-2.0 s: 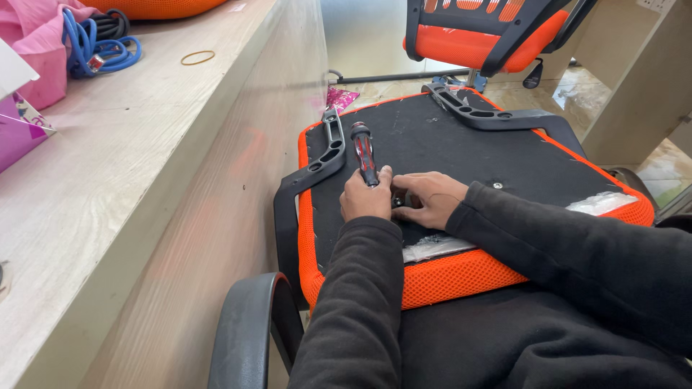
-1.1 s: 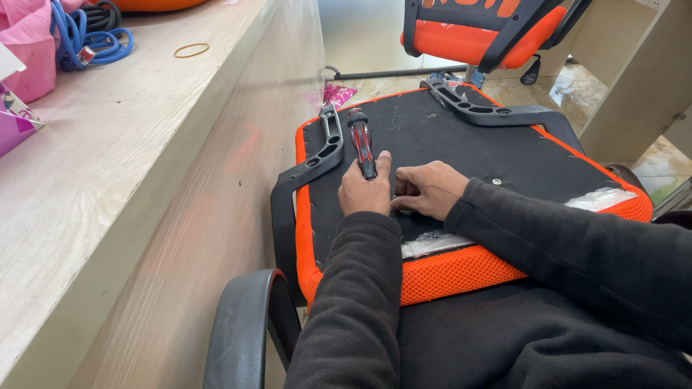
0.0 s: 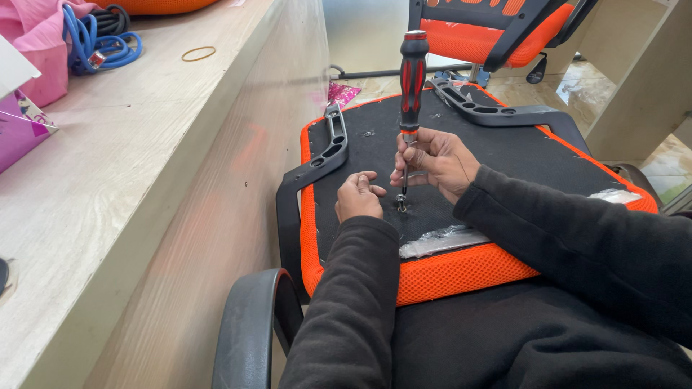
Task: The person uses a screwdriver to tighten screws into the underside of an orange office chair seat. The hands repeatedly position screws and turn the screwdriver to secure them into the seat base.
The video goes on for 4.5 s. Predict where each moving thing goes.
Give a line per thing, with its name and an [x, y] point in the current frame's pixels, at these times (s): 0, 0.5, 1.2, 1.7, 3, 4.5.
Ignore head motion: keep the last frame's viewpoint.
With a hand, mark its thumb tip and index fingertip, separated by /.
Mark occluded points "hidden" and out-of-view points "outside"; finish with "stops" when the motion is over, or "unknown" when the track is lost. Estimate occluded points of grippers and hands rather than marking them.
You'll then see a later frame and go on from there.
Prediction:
red and black screwdriver: [409, 117] [398, 121] [389, 124] [391, 126] [384, 128] [390, 130]
left hand: [362, 178]/[375, 179] [380, 182]/[384, 175] [409, 189]/[410, 181] [403, 191]/[407, 181] [403, 190]/[402, 181] [403, 196]/[398, 189]
right hand: [405, 151]/[399, 151] [397, 158]/[391, 155] [397, 160]/[386, 163] [392, 165]/[387, 165] [390, 165]/[384, 164] [393, 170]/[392, 164]

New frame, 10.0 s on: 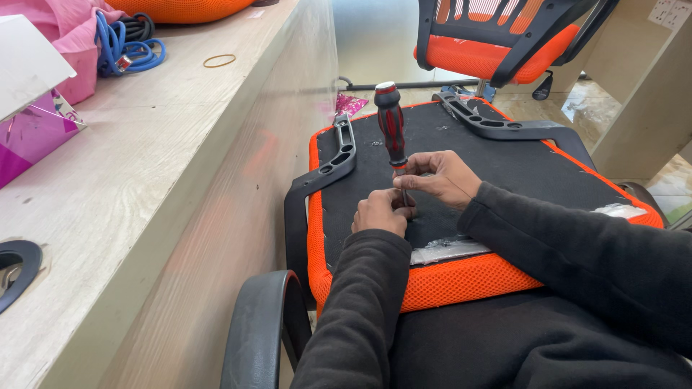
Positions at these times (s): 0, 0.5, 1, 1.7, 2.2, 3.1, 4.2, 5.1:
red and black screwdriver: [397, 149] [400, 148] [394, 152] [397, 151] [476, 115] [586, 115] [552, 116] [532, 121]
left hand: [409, 210]/[410, 206] [409, 214]/[411, 208] [407, 213]/[411, 208] [409, 212]/[409, 210] [423, 202]/[423, 199] [489, 176]/[502, 180] [496, 165]/[494, 164] [531, 185]/[514, 182]
right hand: [402, 183]/[400, 180] [405, 165]/[390, 156] [405, 163]/[387, 159] [402, 166]/[388, 164] [483, 122]/[461, 128] [593, 120]/[572, 116] [561, 117]/[539, 117] [551, 117]/[519, 130]

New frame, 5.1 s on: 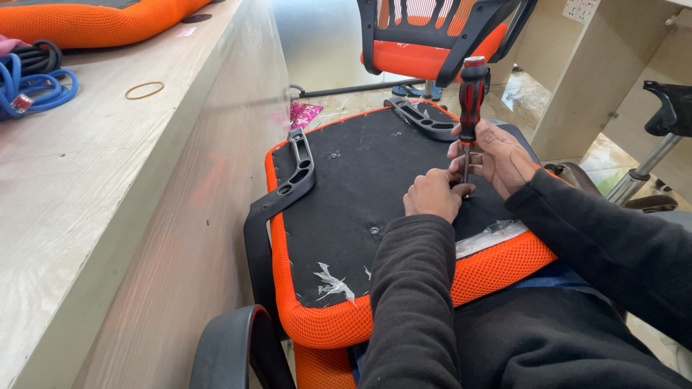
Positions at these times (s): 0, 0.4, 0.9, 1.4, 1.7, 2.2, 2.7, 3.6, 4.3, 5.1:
right hand: [484, 121]/[458, 134] [481, 126]/[462, 132] [466, 144]/[452, 141] [464, 151]/[454, 147] [459, 160]/[460, 150] [462, 159]/[462, 151] [461, 161]/[457, 154] [459, 161]/[458, 154] [466, 156]/[460, 150] [465, 156]/[465, 146]

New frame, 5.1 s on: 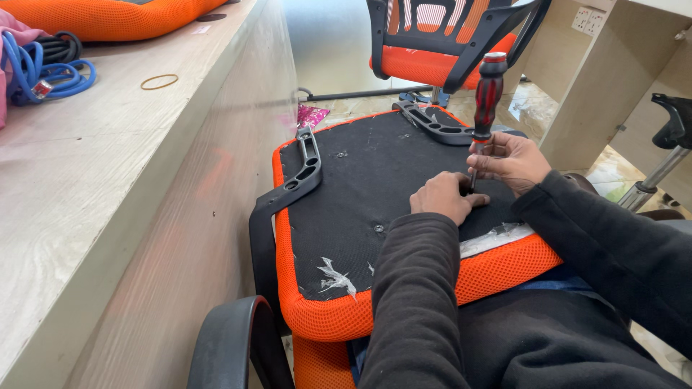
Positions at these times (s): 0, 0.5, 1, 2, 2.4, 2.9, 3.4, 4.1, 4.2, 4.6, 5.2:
red and black screwdriver: [483, 121] [482, 121] [488, 117] [464, 155] [464, 156] [464, 162] stops
left hand: [485, 201]/[469, 189] [483, 199]/[473, 186] [486, 181]/[471, 178] [453, 179]/[440, 197] stops
right hand: [473, 159]/[473, 149] [476, 155]/[471, 148] [478, 154]/[473, 144] [479, 189]/[465, 181] [471, 197]/[476, 185] [472, 186]/[467, 177] [471, 201]/[464, 193] [470, 199]/[465, 184] [467, 202]/[467, 191] [473, 201]/[463, 194] [469, 198]/[468, 189]

